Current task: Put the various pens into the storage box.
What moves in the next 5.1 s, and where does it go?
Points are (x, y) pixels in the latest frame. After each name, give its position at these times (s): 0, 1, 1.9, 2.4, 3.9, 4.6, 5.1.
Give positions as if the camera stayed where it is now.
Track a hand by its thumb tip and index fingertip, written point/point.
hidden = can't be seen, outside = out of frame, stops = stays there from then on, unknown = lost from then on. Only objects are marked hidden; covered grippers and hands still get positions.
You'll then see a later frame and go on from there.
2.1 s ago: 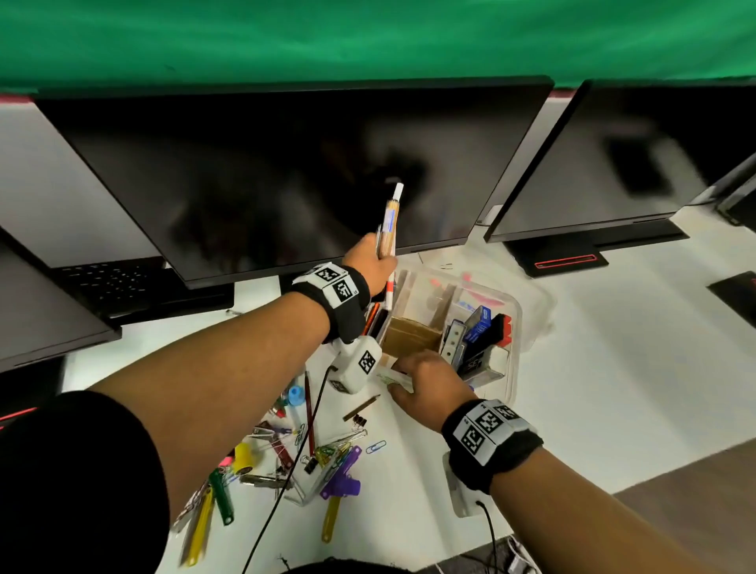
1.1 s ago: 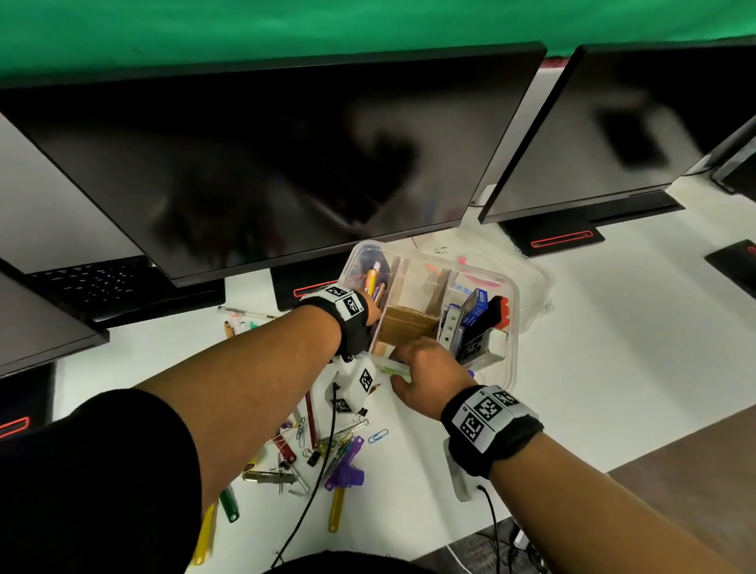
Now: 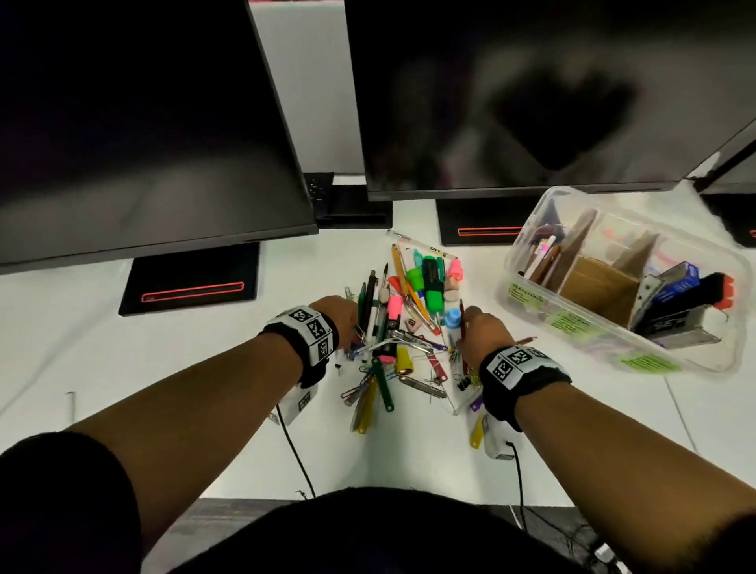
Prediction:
bunch of orange pens and pink highlighter: (404, 288) (403, 283) (423, 280) (394, 278) (418, 269) (566, 226) (537, 258)
bunch of black and green pens: (371, 303) (374, 290) (364, 274) (345, 281) (369, 288) (417, 232) (505, 214)
left hand: (350, 329)/(350, 323) (373, 298)/(360, 287) (362, 291)/(362, 281) (359, 283)/(360, 278) (368, 298)/(355, 299) (425, 252)/(419, 256) (509, 242)/(509, 237)
right hand: (462, 333)/(464, 320) (420, 300)/(420, 294) (428, 288)/(436, 299) (414, 288)/(414, 279) (409, 287)/(427, 291) (543, 232)/(541, 239) (575, 232)/(568, 234)

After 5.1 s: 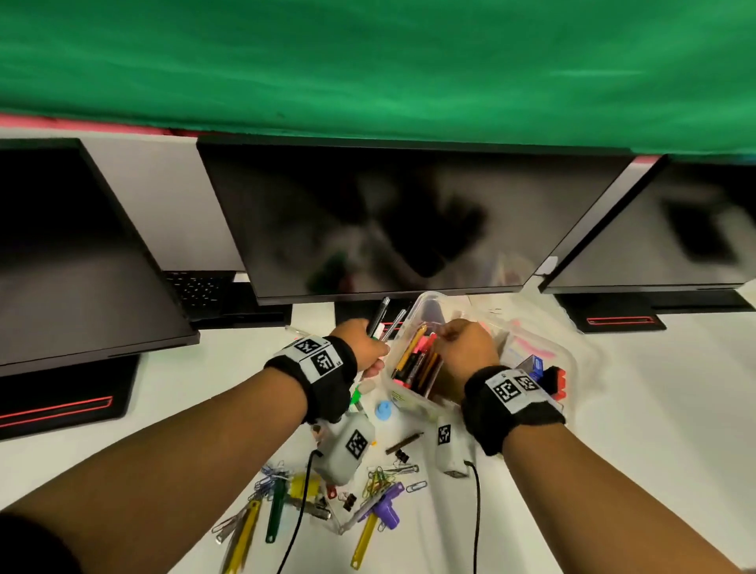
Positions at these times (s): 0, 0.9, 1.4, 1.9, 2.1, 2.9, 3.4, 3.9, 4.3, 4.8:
bunch of black and green pens: (378, 322) (425, 357) stops
green and black highlighter: (334, 368) (334, 368) (334, 368) (330, 362) (322, 377) (322, 389) (335, 373) (331, 366) (332, 369) (250, 449)
bunch of teal and white pens: hidden hidden hidden (286, 364) (286, 364) (286, 364) (286, 364) (294, 377) (255, 389) (130, 442)
left hand: (381, 349)/(381, 345) (425, 330)/(434, 324) (304, 347)/(317, 347) (292, 357)/(309, 339) (303, 356)/(322, 326) (271, 380)/(279, 370) (292, 399)/(308, 375) (294, 397)/(299, 386) (270, 381)/(275, 372) (210, 431)/(187, 426)
right hand: (435, 338)/(433, 338) (448, 392)/(439, 397) (351, 401)/(347, 403) (337, 385)/(342, 360) (334, 395)/(334, 375) (347, 398)/(345, 388) (345, 395)/(350, 382) (339, 389)/(345, 385) (341, 394)/(342, 390) (278, 450)/(271, 445)

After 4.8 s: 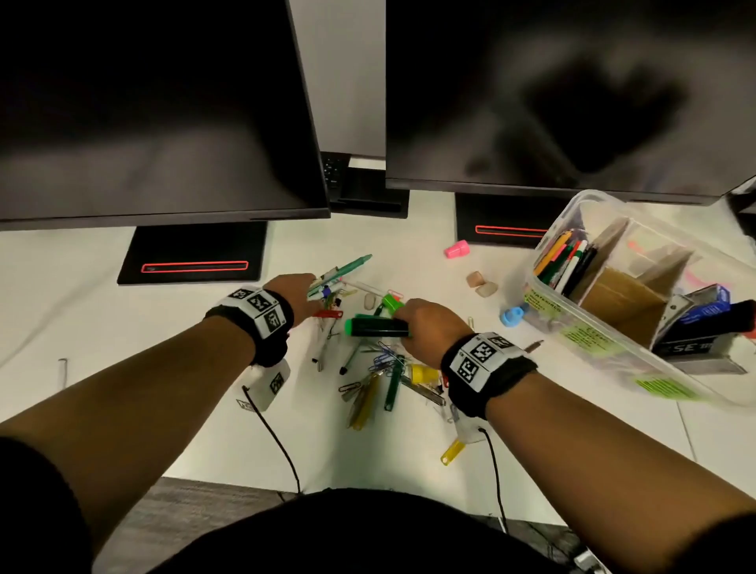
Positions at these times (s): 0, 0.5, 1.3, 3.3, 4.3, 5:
green and black highlighter: (378, 327) (346, 330) (363, 279) hidden (572, 245) (552, 249)
bunch of teal and white pens: (338, 273) (321, 294) (307, 304) (603, 233) (566, 266) (568, 260)
left hand: (336, 305)/(314, 298) (325, 329)/(310, 330) (308, 323)/(297, 329) (555, 273)/(555, 267) (564, 241)/(570, 243) (477, 272)/(541, 264)
right hand: (403, 334)/(393, 328) (373, 329)/(365, 326) (388, 282)/(389, 282) (593, 243)/(576, 247) (598, 232)/(590, 236) (523, 348)/(508, 343)

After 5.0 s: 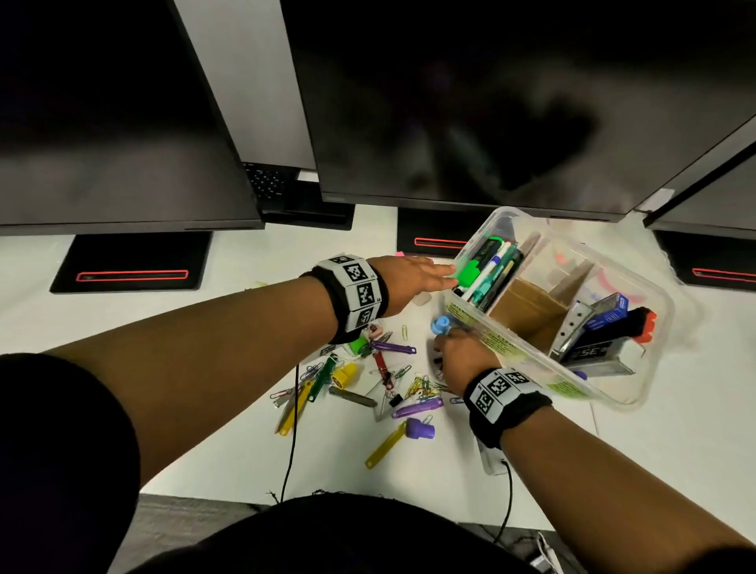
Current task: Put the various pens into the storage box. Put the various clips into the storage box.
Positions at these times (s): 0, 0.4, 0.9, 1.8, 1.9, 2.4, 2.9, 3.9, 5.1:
grey pen with blue band: outside outside outside outside outside (54, 341) (122, 315) hidden (495, 275)
green cap: (358, 343) (358, 343) (358, 343) hidden hidden hidden hidden hidden (374, 350)
left hand: (397, 282)/(458, 274) (388, 287)/(451, 273) (352, 284)/(403, 271) (51, 371)/(61, 341) (19, 400)/outside (78, 366)/(69, 359) (144, 376)/(140, 325) (439, 255)/(450, 253) (365, 348)/(372, 337)
right hand: (449, 354)/(439, 349) (433, 351)/(432, 348) (428, 348)/(428, 345) (323, 357)/(304, 335) (325, 354)/(305, 330) (337, 347)/(322, 320) (334, 336)/(322, 304) (485, 276)/(475, 271) (437, 347)/(431, 332)

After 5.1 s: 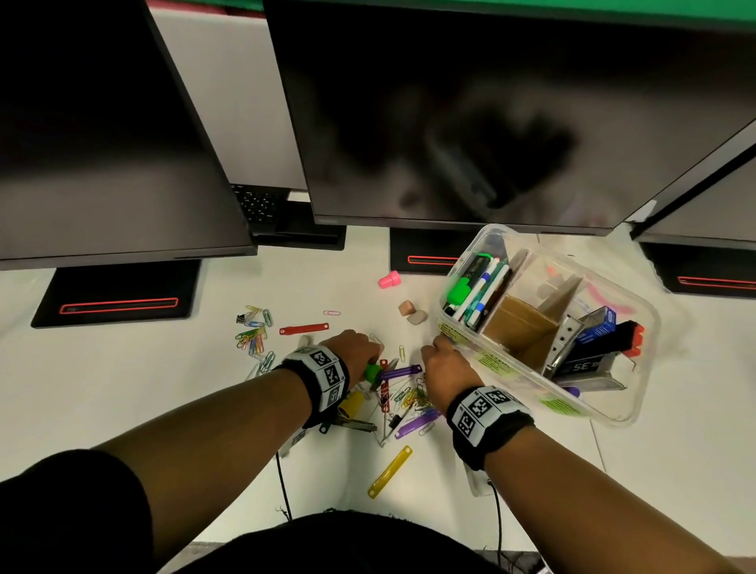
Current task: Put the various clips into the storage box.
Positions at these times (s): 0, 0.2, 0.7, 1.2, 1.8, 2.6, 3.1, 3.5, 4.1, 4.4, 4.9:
green cap: (372, 373) (373, 357) (508, 311) hidden hidden hidden hidden hidden hidden hidden hidden
purple cap: hidden hidden (535, 318) (513, 328) (490, 338) stops
pink cap: (389, 279) (389, 279) (389, 279) (389, 279) (389, 279) (396, 280) (405, 279) (509, 293) hidden hidden hidden
yellow cap: (352, 402) (352, 402) hidden hidden (357, 389) hidden hidden (492, 293) hidden hidden hidden
left hand: (363, 371)/(370, 359) (368, 362)/(371, 347) (499, 317)/(506, 294) (393, 321)/(400, 321) (356, 396)/(359, 378) (393, 290)/(399, 273) (409, 285)/(415, 275) (512, 307)/(521, 284) (395, 295)/(407, 295) (349, 351)/(367, 338) (332, 371)/(339, 356)
right hand: (436, 368)/(428, 352) (440, 372)/(424, 354) (535, 326)/(525, 302) (438, 344)/(428, 342) (405, 332)/(392, 294) (403, 349)/(398, 341) (436, 349)/(412, 330) (538, 334)/(518, 315) (433, 336)/(418, 333) (383, 357)/(368, 346) (412, 363)/(410, 351)

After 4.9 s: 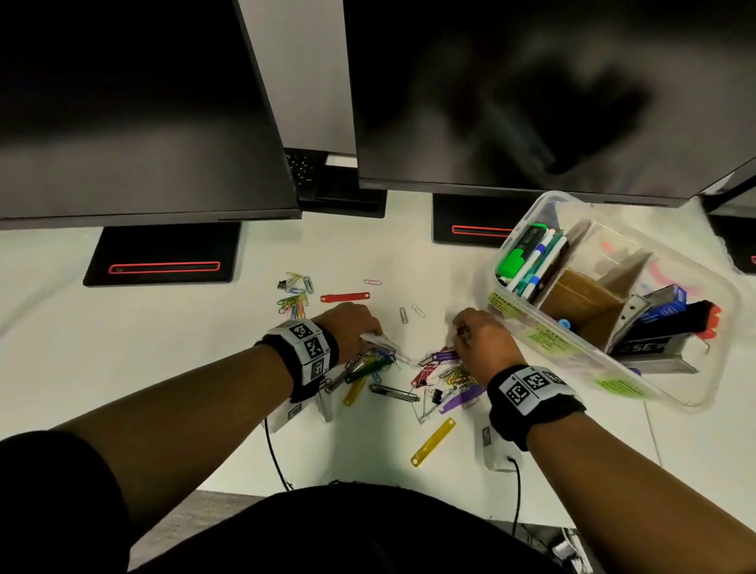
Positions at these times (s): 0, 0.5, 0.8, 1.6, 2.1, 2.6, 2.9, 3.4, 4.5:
dark purple fastener clip: (442, 356) (442, 356) (442, 356) (442, 356) (442, 356) (429, 339) (425, 341) (416, 304) (414, 274)
light purple fastener clip: (461, 399) (461, 399) (461, 399) (461, 399) (461, 399) (453, 387) (456, 349) (453, 358) (497, 326)
left hand: (375, 341)/(380, 326) (294, 319)/(306, 289) (332, 315)/(348, 292) (517, 268)/(527, 262) (467, 301)/(478, 301) (410, 360)/(411, 348) (420, 342)/(419, 323) (410, 308)/(414, 298) (413, 287)/(427, 290)
right hand: (457, 336)/(455, 324) (461, 349)/(464, 337) (452, 331)/(450, 321) (593, 303)/(598, 284) (498, 357)/(482, 352) (462, 386)/(460, 385) (472, 355)/(464, 354) (435, 361)/(456, 363) (481, 334)/(483, 339)

